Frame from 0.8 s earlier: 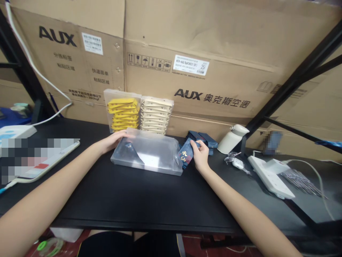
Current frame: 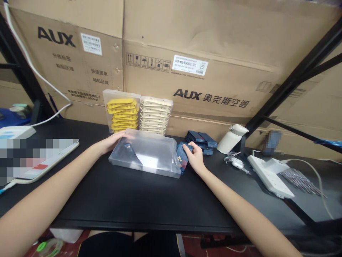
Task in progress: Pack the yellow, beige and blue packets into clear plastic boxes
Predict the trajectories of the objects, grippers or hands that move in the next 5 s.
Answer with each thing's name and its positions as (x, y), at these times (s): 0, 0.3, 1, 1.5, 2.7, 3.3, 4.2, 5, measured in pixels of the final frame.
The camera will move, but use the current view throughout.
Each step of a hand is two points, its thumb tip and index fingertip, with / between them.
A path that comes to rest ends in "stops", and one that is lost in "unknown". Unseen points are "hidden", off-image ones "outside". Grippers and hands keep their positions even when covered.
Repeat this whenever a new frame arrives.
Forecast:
blue packet: (182, 156) (182, 156) (182, 157) (181, 158) (184, 156) (186, 154) (189, 151) (184, 153)
left hand: (130, 136)/(134, 138) (131, 136)/(134, 138) (132, 136)/(134, 138) (132, 136)/(134, 138) (131, 136)/(133, 137) (130, 136)/(133, 136) (130, 135)/(131, 132) (131, 134)/(132, 129)
right hand: (183, 144)/(188, 151) (183, 145)/(187, 151) (182, 145)/(186, 151) (181, 146)/(184, 151) (186, 142)/(189, 148) (189, 141)/(191, 147) (196, 139)/(197, 146) (186, 141)/(188, 147)

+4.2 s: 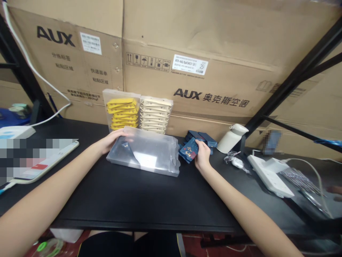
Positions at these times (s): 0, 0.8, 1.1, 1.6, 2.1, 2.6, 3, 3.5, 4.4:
clear plastic box: (143, 151) (146, 148) (147, 145) (147, 145) (146, 145) (145, 147) (155, 156) (155, 151) (174, 177)
blue packet: (189, 151) (184, 153) (181, 153) (185, 152) (186, 154) (184, 157) (184, 167) (185, 159) hidden
left hand: (130, 135)/(131, 132) (131, 134)/(132, 129) (131, 133)/(131, 128) (131, 132)/(130, 127) (130, 132)/(130, 127) (129, 132)/(130, 126) (140, 138)/(140, 133) (136, 135)/(137, 131) (156, 145)/(155, 145)
right hand: (196, 139)/(197, 146) (186, 140)/(188, 147) (183, 146)/(180, 144) (182, 147)/(178, 143) (183, 149)/(177, 146) (177, 153)/(175, 148) (177, 160)/(167, 152) (183, 153)/(180, 150) unknown

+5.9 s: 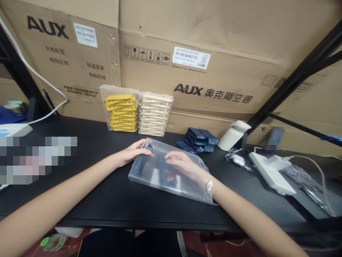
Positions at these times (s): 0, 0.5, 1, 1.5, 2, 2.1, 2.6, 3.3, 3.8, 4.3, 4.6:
clear plastic box: (171, 171) (172, 172) (178, 180) (151, 154) (141, 150) stops
blue packet: (169, 172) (157, 167) (149, 171) hidden hidden hidden hidden hidden hidden hidden hidden
left hand: (152, 152)/(153, 144) (153, 152)/(155, 145) (161, 162)/(160, 150) (138, 143)/(140, 134) (130, 138)/(130, 132) stops
right hand: (166, 162)/(167, 160) (162, 168)/(162, 161) (155, 174)/(156, 155) (172, 155)/(169, 155) (179, 151)/(177, 141) (178, 152)/(176, 140) (173, 154)/(176, 149) (183, 145)/(180, 142) (184, 141)/(182, 139) (180, 144)/(183, 138) (181, 141)/(182, 138)

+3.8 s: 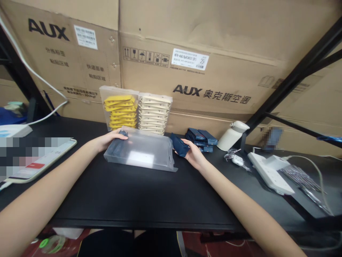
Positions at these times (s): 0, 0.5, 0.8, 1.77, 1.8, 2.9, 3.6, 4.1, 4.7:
right hand: (183, 141)/(181, 139) (180, 145)/(182, 139) (181, 142)/(181, 138) (178, 143)/(181, 143) (179, 143)/(181, 143) (179, 142)/(179, 143) (176, 145)/(179, 141) stops

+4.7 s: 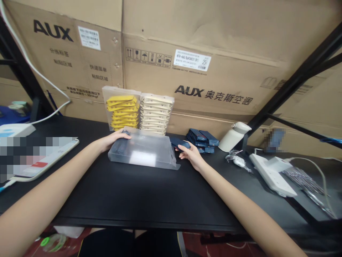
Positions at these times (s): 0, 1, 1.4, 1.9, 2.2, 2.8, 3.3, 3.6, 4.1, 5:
right hand: (177, 146)/(180, 142) (178, 145)/(180, 142) (179, 144)/(181, 142) (180, 145)/(183, 142) (183, 145)/(184, 143) (182, 145)/(183, 143) (181, 142)/(179, 145) (181, 143)/(179, 145) (178, 146)/(178, 144) (184, 140)/(179, 144)

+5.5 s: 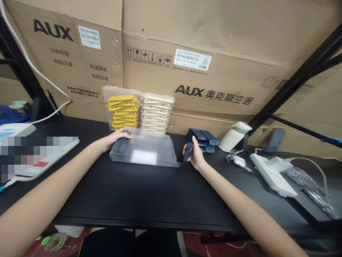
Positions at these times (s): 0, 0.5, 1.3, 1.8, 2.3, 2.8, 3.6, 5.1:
right hand: (192, 135)/(186, 148) (189, 136)/(187, 149) (185, 139)/(189, 143) (189, 139)/(197, 141) (188, 140)/(197, 142) (187, 139)/(195, 142) (187, 139)/(193, 142) (181, 143)/(186, 143)

